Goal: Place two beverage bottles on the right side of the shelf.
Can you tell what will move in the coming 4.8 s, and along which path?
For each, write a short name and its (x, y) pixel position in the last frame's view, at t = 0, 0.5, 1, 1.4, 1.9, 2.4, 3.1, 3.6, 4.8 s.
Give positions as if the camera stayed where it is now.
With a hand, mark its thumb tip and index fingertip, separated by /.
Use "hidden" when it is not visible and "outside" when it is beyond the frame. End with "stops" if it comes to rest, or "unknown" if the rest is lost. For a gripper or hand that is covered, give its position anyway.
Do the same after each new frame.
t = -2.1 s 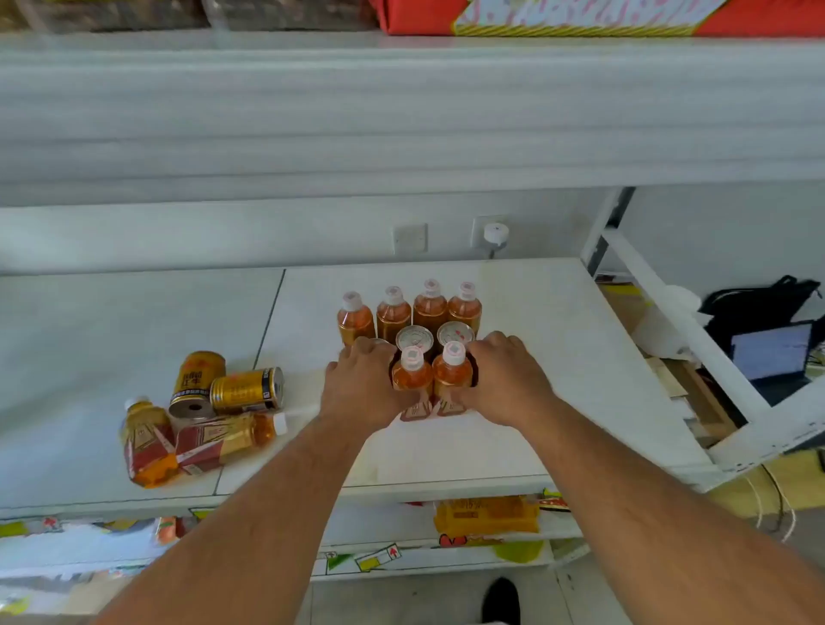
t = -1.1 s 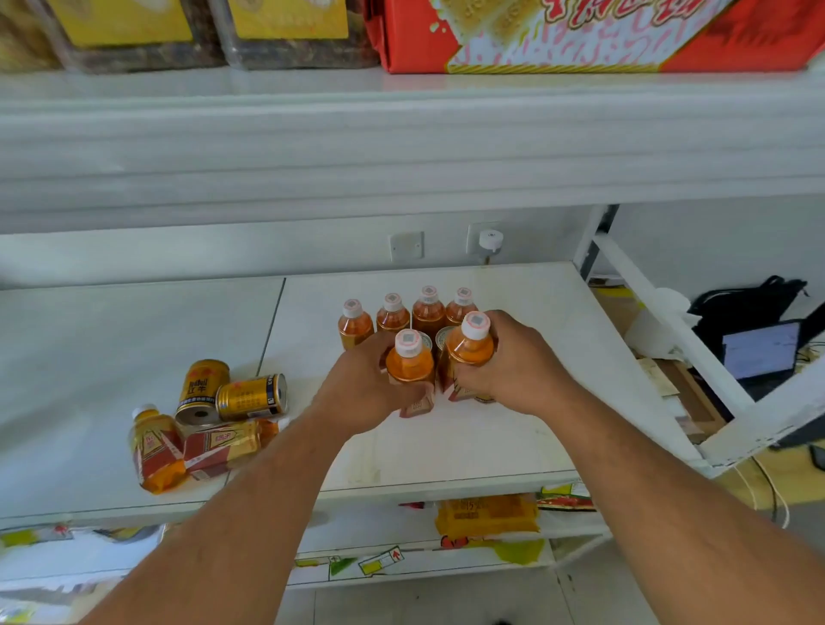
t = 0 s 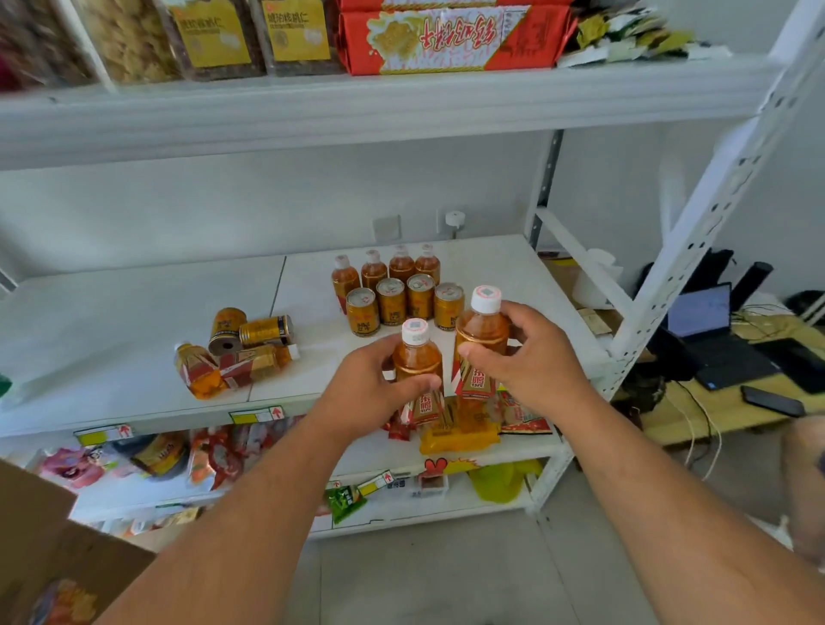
amber tea bottle with white cap: (419, 372) (464, 380) (513, 327) (501, 274) (503, 250) stops
amber tea bottle with white cap: (480, 343) (527, 358) (565, 302) (544, 259) (537, 245) (531, 248) stops
left hand: (438, 378)/(423, 344) (487, 388)/(468, 351) (534, 331)/(517, 308) (514, 274)/(503, 255) (515, 250)/(506, 236) (517, 252)/(509, 239) (513, 264)/(486, 240) (513, 273)/(500, 244) (405, 396)/(389, 350)
right hand: (460, 346)/(477, 305) (510, 360)/(525, 318) (552, 301)/(562, 268) (533, 255)/(543, 233) (526, 241)/(536, 227) (525, 247)/(526, 246) (528, 255)/(534, 249) (529, 273)/(541, 261) (443, 376)/(461, 340)

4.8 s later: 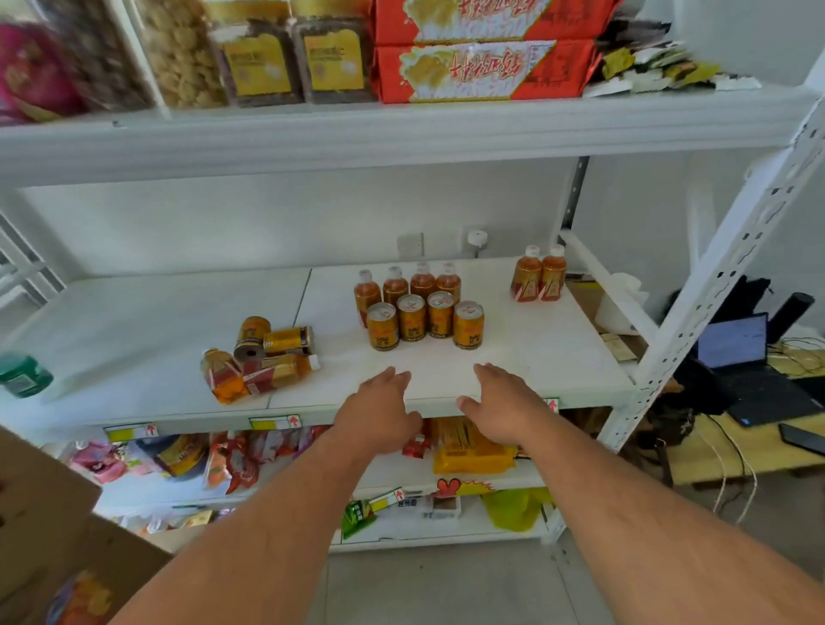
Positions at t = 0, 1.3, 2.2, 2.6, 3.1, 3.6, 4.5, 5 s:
amber tea bottle with white cap: (423, 282) (423, 282) (423, 282) (425, 282) (425, 273) (429, 249) (437, 319) (452, 386)
amber tea bottle with white cap: (449, 283) (449, 283) (449, 283) (447, 281) (452, 272) (463, 245) (486, 308) (511, 381)
left hand: (419, 413)/(406, 365) (422, 312)/(412, 291) (427, 288)/(420, 267) (428, 284)/(422, 278) (433, 275)/(424, 266) (434, 251)/(434, 242) (452, 325)/(439, 298) (467, 399)/(458, 360)
right hand: (458, 395)/(478, 360) (447, 304)/(468, 284) (440, 287)/(455, 274) (438, 287)/(445, 284) (446, 269)/(453, 271) (454, 234)/(466, 237) (475, 299)/(485, 296) (495, 372)/(512, 368)

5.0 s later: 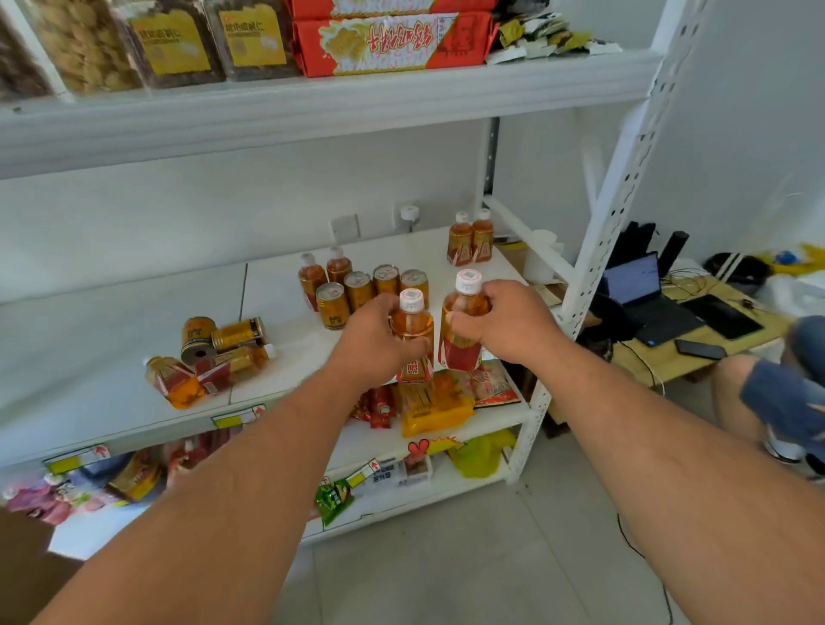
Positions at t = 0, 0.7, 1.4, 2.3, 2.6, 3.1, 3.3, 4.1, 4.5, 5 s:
amber tea bottle with white cap: (412, 336) (529, 327) (496, 266) (479, 242) (472, 244) (471, 249) stops
amber tea bottle with white cap: (463, 322) (573, 313) (527, 247) (499, 239) (495, 241) stops
left hand: (428, 343)/(415, 312) (555, 331)/(533, 302) (511, 266)/(496, 245) (492, 235)/(480, 225) (484, 238)/(475, 229) (479, 253)/(468, 239) (476, 259)/(458, 250) (474, 257)/(450, 239) (478, 276)/(452, 250) (449, 319)/(415, 284)
right hand: (448, 315)/(461, 311) (569, 305)/(571, 298) (518, 240)/(522, 238) (487, 232)/(495, 227) (481, 231)/(489, 234) (480, 247)/(486, 242) (486, 257)/(492, 255) (496, 259)/(500, 255) (493, 269)/(493, 248) (465, 306)/(466, 274)

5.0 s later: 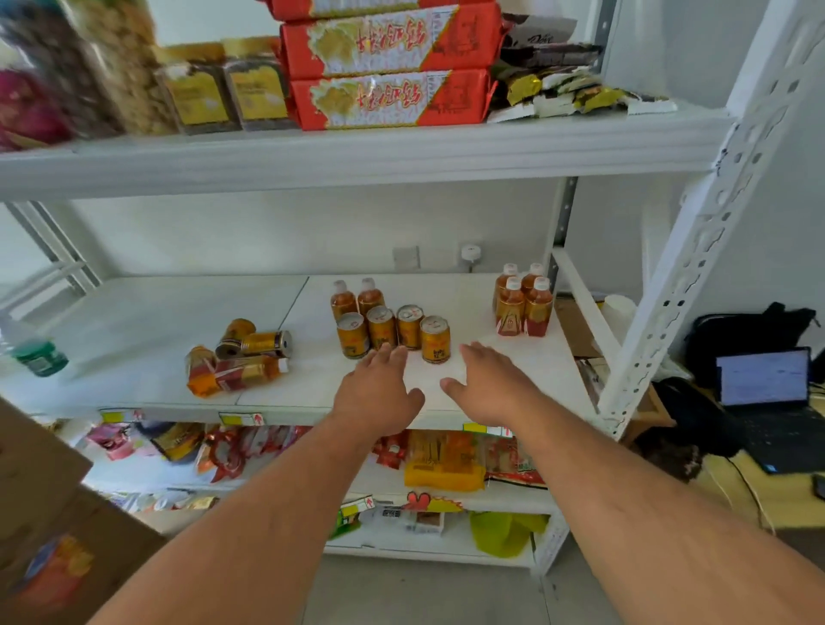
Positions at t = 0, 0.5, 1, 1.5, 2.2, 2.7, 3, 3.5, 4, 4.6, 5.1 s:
amber tea bottle with white cap: (343, 303) (343, 303) (343, 303) (343, 303) (343, 303) (341, 304) (332, 288) (327, 273) (328, 315) (302, 392) (373, 423)
amber tea bottle with white cap: (370, 298) (370, 298) (370, 298) (370, 298) (370, 298) (368, 300) (367, 280) (365, 261) (376, 297) (360, 382) (436, 417)
left hand: (420, 386)/(400, 339) (283, 449)/(269, 394) (278, 388)/(265, 349) (308, 329)/(296, 301) (338, 310)/(330, 283) (344, 313)/(347, 293) (335, 296)/(335, 277) (329, 280)/(328, 256) (329, 321)/(330, 292) (304, 403)/(314, 364) (374, 438)/(385, 384)
right hand: (441, 376)/(463, 339) (311, 433)/(349, 385) (307, 372)/(341, 345) (334, 324)/(356, 317) (356, 299)/(382, 281) (354, 307)/(369, 292) (353, 283)/(370, 269) (350, 261)/(362, 251) (358, 298)/(379, 274) (337, 384)/(367, 348) (413, 418)/(443, 376)

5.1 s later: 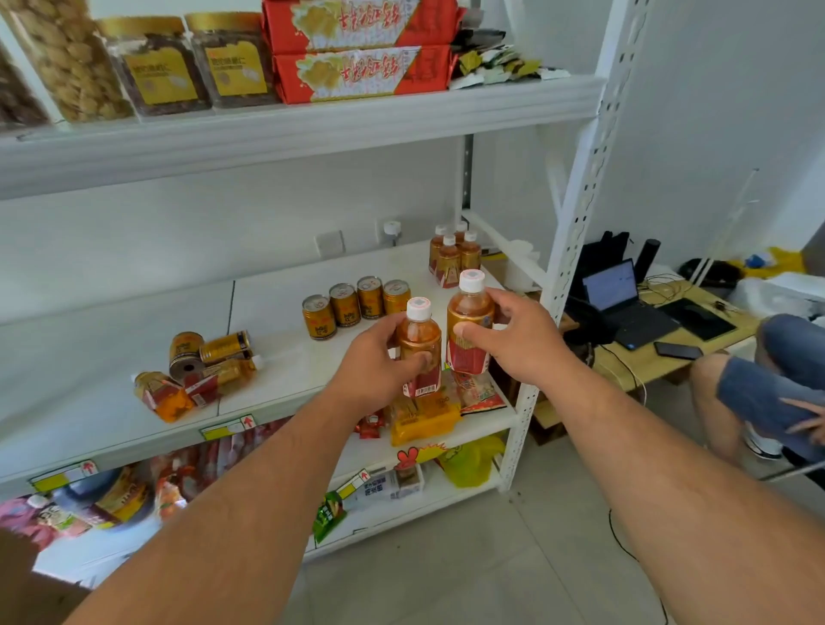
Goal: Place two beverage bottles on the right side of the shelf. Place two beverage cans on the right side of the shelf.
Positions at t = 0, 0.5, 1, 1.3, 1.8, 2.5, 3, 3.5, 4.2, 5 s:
amber tea bottle with white cap: (419, 347) (481, 323) (469, 281) (464, 268) (459, 274) stops
amber tea bottle with white cap: (470, 323) (527, 298) (505, 260) (495, 252) (483, 264) stops
left hand: (428, 354)/(417, 315) (491, 328)/(480, 297) (478, 282)/(465, 258) (470, 268)/(458, 247) (468, 273)/(454, 256) (463, 276)/(450, 272) (466, 275)/(445, 270) (468, 276)/(451, 253) (425, 333)/(401, 301) (384, 342)/(357, 314)
right hand: (459, 325)/(466, 292) (520, 298)/(521, 271) (500, 261)/(500, 243) (489, 248)/(492, 230) (472, 261)/(478, 248) (475, 275)/(479, 266) (475, 275)/(479, 271) (475, 280)/(479, 274) (437, 326)/(445, 297) (400, 335)/(415, 306)

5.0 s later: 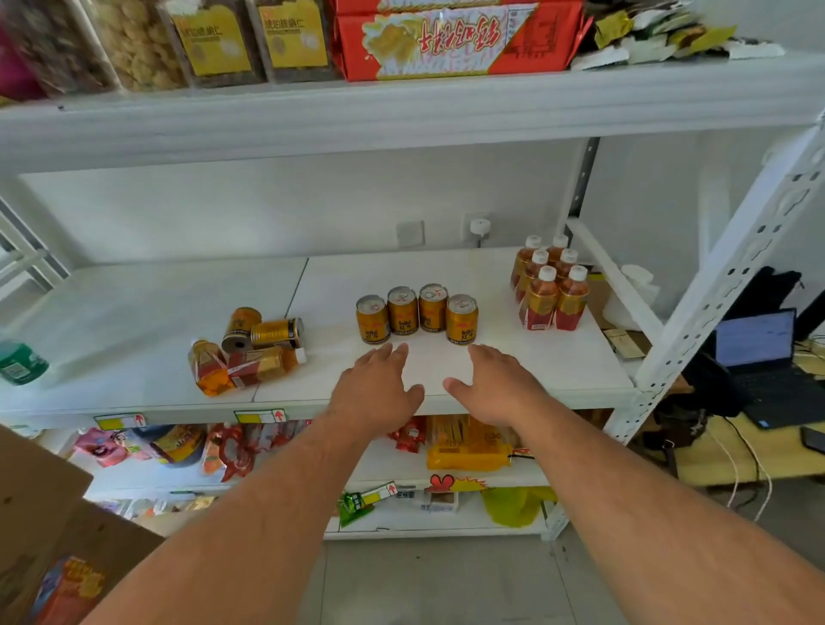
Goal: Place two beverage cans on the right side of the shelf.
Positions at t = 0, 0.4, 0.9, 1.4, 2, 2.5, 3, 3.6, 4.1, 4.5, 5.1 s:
gold beverage can: (433, 308) (433, 308) (433, 308) (436, 306) (433, 289) (413, 326) (437, 368) (454, 387) (461, 353) (473, 313) (454, 272)
gold beverage can: (462, 320) (462, 320) (462, 320) (463, 315) (479, 286) (454, 316) (498, 349) (525, 363) (523, 332) (523, 286) (494, 259)
left hand: (422, 381)/(401, 336) (402, 347)/(392, 305) (434, 310)/(424, 269) (445, 308)/(441, 288) (439, 295)/(431, 253) (418, 331)/(403, 281) (459, 375)/(432, 330) (480, 393)/(447, 339) (483, 355)/(455, 310) (493, 309)/(466, 273) (467, 269)/(454, 244)
right hand: (444, 376)/(473, 340) (425, 352)/(461, 326) (439, 325)/(469, 307) (449, 321)/(468, 303) (459, 289)/(481, 264) (434, 318)/(453, 286) (484, 357)/(498, 316) (512, 370)/(533, 320) (509, 333)/(528, 296) (513, 285)/(528, 254) (482, 258)/(498, 241)

